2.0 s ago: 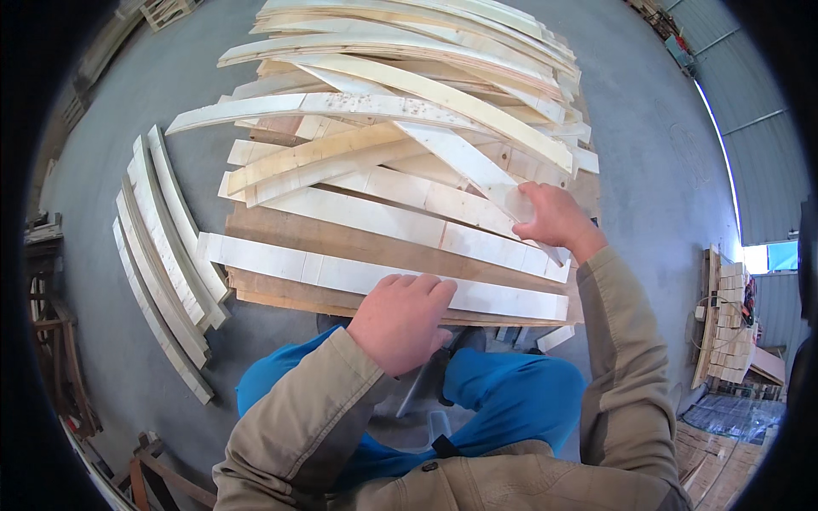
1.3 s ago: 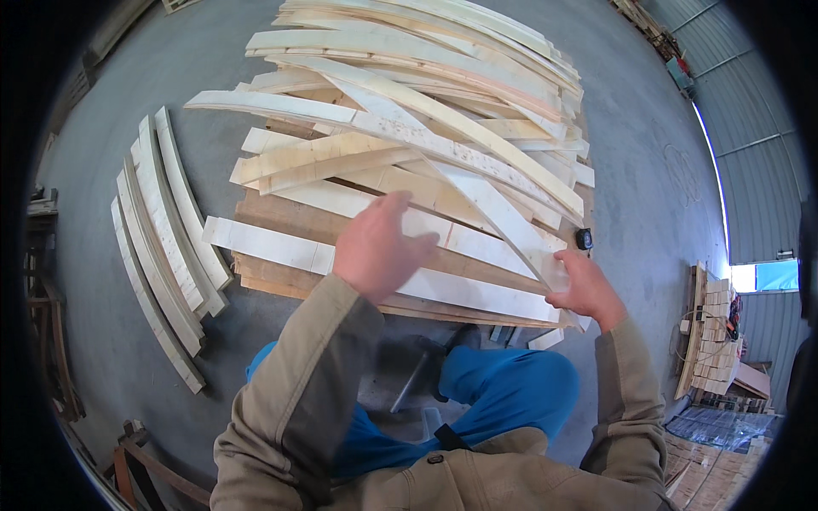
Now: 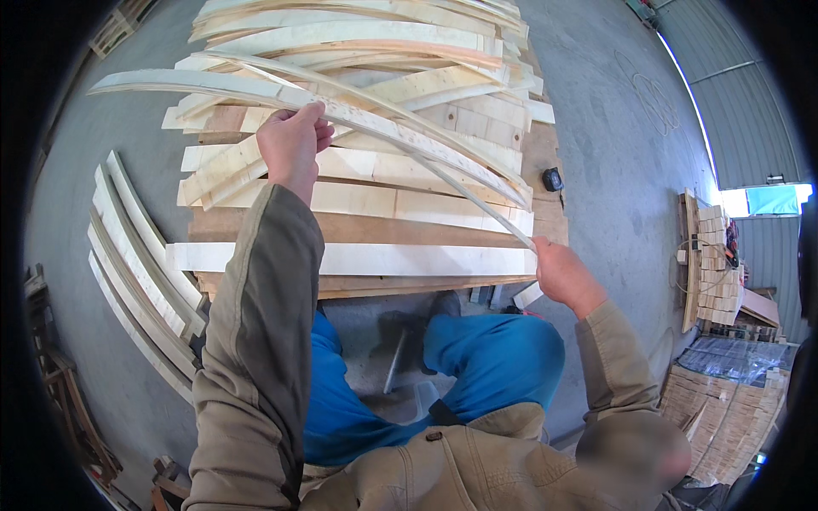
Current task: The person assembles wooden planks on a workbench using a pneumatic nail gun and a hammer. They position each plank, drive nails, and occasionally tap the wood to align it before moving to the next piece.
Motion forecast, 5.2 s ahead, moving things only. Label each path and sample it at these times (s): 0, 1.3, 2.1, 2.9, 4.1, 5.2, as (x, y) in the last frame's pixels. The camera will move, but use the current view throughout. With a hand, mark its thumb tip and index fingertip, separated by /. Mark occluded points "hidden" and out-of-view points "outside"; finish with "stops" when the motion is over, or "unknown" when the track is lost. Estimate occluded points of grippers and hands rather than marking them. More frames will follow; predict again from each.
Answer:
curved pale plank with brown spots: (345, 115) (397, 113) (358, 140) (412, 164) (325, 132) (340, 128)
curved plain pale plank: (428, 166) (413, 180) (370, 249) (371, 264) (359, 255) (352, 257)
left hand: (319, 103)/(316, 113) (298, 100)/(298, 105) (339, 125)/(345, 131) (293, 161)/(297, 162) (181, 189)/(190, 188) (171, 195)/(180, 194)
right hand: (542, 260)/(534, 245) (513, 271)/(493, 236) (547, 301)/(533, 265) (493, 281)/(478, 251) (492, 269)/(483, 250) (495, 283)/(492, 262)

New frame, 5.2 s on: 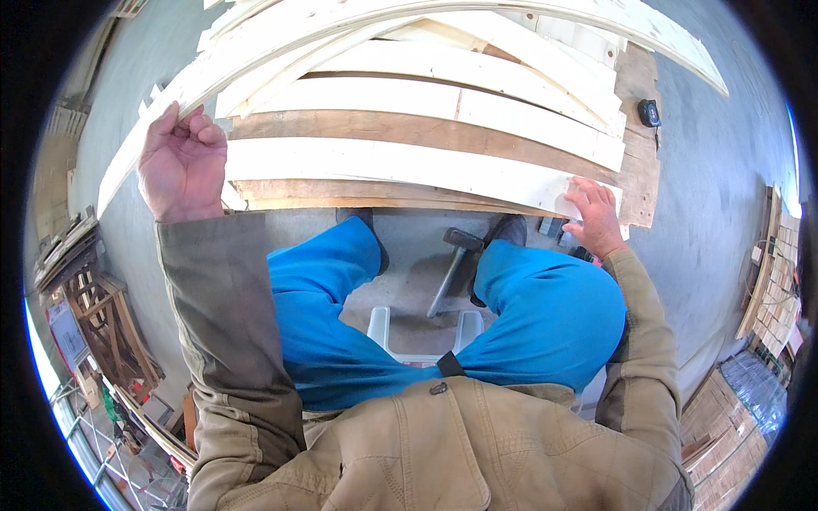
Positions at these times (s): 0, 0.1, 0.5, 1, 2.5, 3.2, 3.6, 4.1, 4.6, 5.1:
curved pale plank with brown spots: (371, 8) (377, 10) (395, 11) outside (388, 18) (370, 24) (368, 28) (292, 65) (274, 65) (304, 49)
curved plain pale plank: (406, 162) (408, 162) (421, 168) (426, 163) (413, 127) (412, 121) (409, 125) (415, 126) (398, 119) (412, 113)
curved pale plank with seams: (431, 175) (431, 175) (431, 175) (431, 175) (412, 141) (411, 143) (402, 150) (406, 152) (389, 146) (406, 139)
left hand: (170, 111)/(179, 107) (171, 110)/(179, 106) (169, 110)/(179, 105) (160, 122)/(170, 118) (160, 126)/(170, 118) (159, 126)/(169, 121) (168, 126)/(174, 124) (208, 114)/(211, 108) (222, 103)/(226, 95) (240, 92)/(250, 93)
right hand: (569, 218)/(569, 191) (562, 223)/(567, 182) (553, 209)/(548, 165) (555, 197)/(545, 158) (564, 167)/(563, 144) (563, 172)/(560, 153) (557, 189)/(556, 173) (557, 191)/(562, 165) (567, 184)/(576, 154) (621, 150)/(648, 90)

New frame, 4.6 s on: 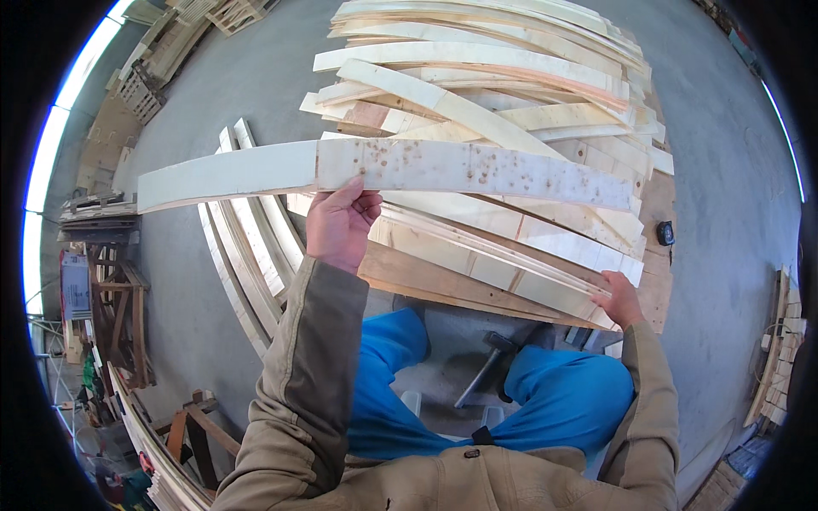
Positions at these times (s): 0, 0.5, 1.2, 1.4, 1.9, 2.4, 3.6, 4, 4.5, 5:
curved pale plank with brown spots: (403, 165) (439, 166) (415, 155) (423, 162) (430, 159) (429, 166) (447, 178) (496, 216) (525, 239) (493, 265)
left hand: (354, 179)/(356, 173) (379, 178)/(386, 182) (378, 174)/(376, 175) (382, 177)/(380, 178) (394, 177)/(391, 180) (384, 171)/(389, 180) (361, 163)/(402, 171) (352, 162)/(393, 170) (382, 171)/(403, 179) (408, 226)/(419, 231)
right hand: (594, 299)/(603, 274) (637, 269)/(658, 223) (630, 279)/(636, 270) (629, 280)/(636, 275) (625, 286)/(632, 285) (621, 288)/(629, 287) (627, 297)/(637, 294) (620, 297)/(631, 299) (616, 300)/(623, 295) (594, 313)/(599, 291)

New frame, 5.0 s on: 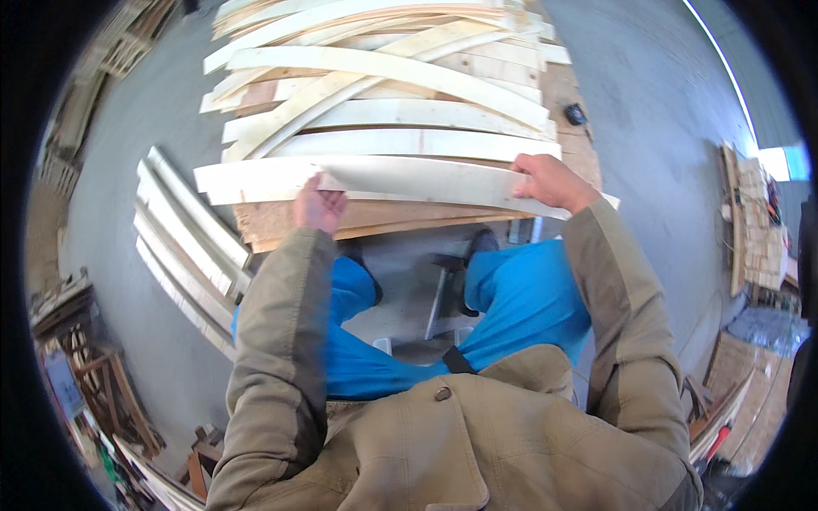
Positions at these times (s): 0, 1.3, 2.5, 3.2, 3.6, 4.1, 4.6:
curved pale plank with brown spots: (403, 179) (387, 173) (404, 199) (413, 207) (417, 200) (432, 198) (437, 197)
curved plain pale plank: hidden hidden (400, 178) (407, 207) (411, 199) (418, 200) (421, 198)
curved pale plank with seams: (379, 187) (379, 187) (402, 182) (410, 208) (414, 200) (423, 201) (428, 199)
left hand: (317, 174)/(329, 175) (339, 196)/(348, 203) (346, 200)/(343, 206) (363, 209)/(365, 189) (375, 204)/(376, 187) stops
right hand: (518, 194)/(516, 173) (529, 186)/(533, 181) (491, 204)/(486, 169) (497, 216)/(496, 198) (513, 198)/(509, 188) (509, 200)/(506, 190) (559, 211)/(578, 184)

